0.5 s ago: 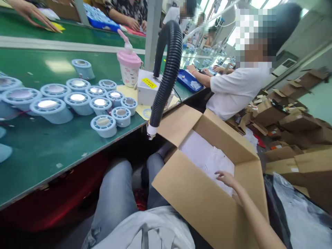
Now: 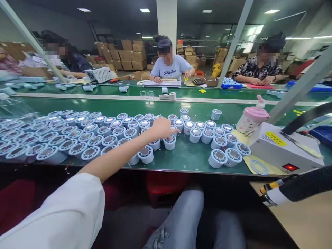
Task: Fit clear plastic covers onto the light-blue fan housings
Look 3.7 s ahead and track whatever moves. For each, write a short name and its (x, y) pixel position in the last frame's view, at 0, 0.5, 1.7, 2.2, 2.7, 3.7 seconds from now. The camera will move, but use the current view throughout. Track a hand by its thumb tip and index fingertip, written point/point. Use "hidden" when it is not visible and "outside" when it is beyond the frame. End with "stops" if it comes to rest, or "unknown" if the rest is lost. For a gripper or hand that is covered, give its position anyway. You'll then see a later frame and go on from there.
light-blue fan housing: (170, 141) (194, 168) (215, 212) (217, 220) (217, 222) (216, 224)
clear plastic cover: hidden (259, 235) (223, 218) (223, 225) (223, 227) (224, 228)
left hand: (180, 127)/(176, 127) (190, 169)/(192, 164) (215, 231)/(219, 196) (212, 246)/(225, 200) (211, 247)/(226, 206) (212, 246)/(224, 210)

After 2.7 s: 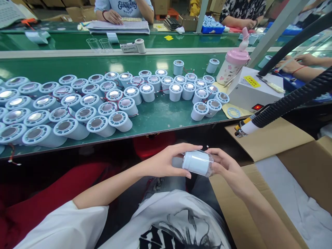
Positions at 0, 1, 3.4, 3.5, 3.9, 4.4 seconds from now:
light-blue fan housing: (196, 163) (196, 164) (202, 53) stops
clear plastic cover: (201, 164) (202, 165) (201, 55) stops
light-blue fan housing: hidden hidden (153, 119) (156, 120) (154, 107) (167, 157)
clear plastic cover: hidden hidden hidden hidden (205, 157) (189, 150)
left hand: (192, 180)/(203, 148) (193, 180)/(202, 152) (159, 123)/(151, 107) (163, 124)/(157, 107) (155, 100)/(158, 102) (175, 147)/(177, 149)
right hand: (209, 162)/(204, 154) (205, 151)/(200, 173) unknown

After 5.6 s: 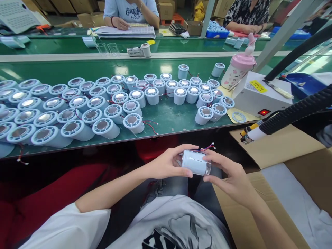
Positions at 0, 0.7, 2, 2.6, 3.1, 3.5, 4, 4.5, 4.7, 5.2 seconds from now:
light-blue fan housing: (194, 163) (196, 168) (197, 170) (215, 149) (225, 143) (219, 149) (220, 153) (220, 157) (220, 160) (215, 164)
clear plastic cover: (200, 164) (202, 170) (203, 173) (219, 153) (232, 148) (234, 157) (237, 162) (238, 167) (239, 168) (237, 172)
left hand: (194, 177)/(199, 149) (192, 188)/(204, 154) (191, 191)/(205, 158) (213, 160)/(222, 133) (225, 151)/(231, 135) (219, 160)/(231, 149) (218, 165)/(229, 168) (217, 171)/(231, 168) (217, 174)/(227, 173) (211, 176)/(219, 172)
right hand: (205, 177)/(202, 161) (207, 179)/(205, 160) (207, 157)/(199, 177) (224, 148)/(211, 153) (239, 142)/(225, 148) (247, 146)/(233, 158) (248, 150)/(232, 163) (249, 153)/(231, 166) (250, 154)/(231, 167) (249, 158)/(231, 171)

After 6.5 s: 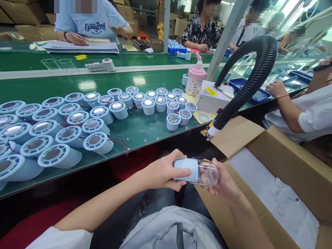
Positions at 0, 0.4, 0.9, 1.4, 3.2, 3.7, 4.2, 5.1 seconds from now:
light-blue fan housing: (186, 170) (189, 175) (187, 179) (189, 180) (138, 85) stops
clear plastic cover: (205, 173) (196, 176) (194, 181) (193, 180) (139, 87) stops
light-blue fan housing: (99, 143) (99, 143) (99, 143) (99, 143) (99, 143) (98, 150) (149, 166) (174, 177)
left hand: (184, 184)/(188, 176) (188, 203)/(193, 163) (185, 200)/(193, 165) (181, 204)/(192, 165) unknown
right hand: (211, 157)/(202, 172) (199, 158)/(193, 180) (198, 164)/(195, 190) (195, 190)/(191, 166) (251, 203)/(246, 198) unknown

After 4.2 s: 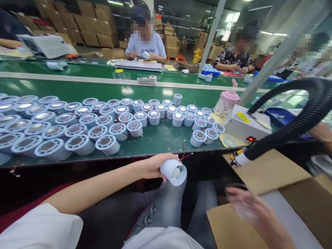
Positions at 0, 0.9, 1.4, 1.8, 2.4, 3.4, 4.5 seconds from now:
light-blue fan housing: (173, 172) (194, 191) (195, 188) (195, 192) (195, 192) (200, 196) (202, 199)
clear plastic cover: hidden (201, 194) (201, 191) (201, 194) (201, 195) (206, 199) (206, 201)
left hand: (180, 157)/(180, 168) (194, 210)/(204, 182) (193, 207)/(202, 174) (191, 214)/(203, 178) (190, 214)/(203, 177) (194, 217)/(208, 185) (194, 214)/(207, 178)

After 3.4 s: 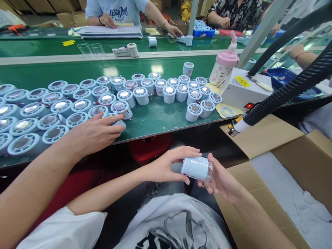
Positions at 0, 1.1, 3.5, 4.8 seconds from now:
light-blue fan housing: (196, 168) (197, 170) (190, 69) (190, 69)
clear plastic cover: (201, 169) (201, 171) (190, 71) (190, 71)
light-blue fan housing: hidden hidden (155, 157) (192, 161)
left hand: (191, 187)/(203, 157) (190, 185)/(201, 150) (157, 139)/(158, 152) (193, 176)/(197, 151)
right hand: (205, 153)/(196, 174) (209, 180)/(202, 160) unknown

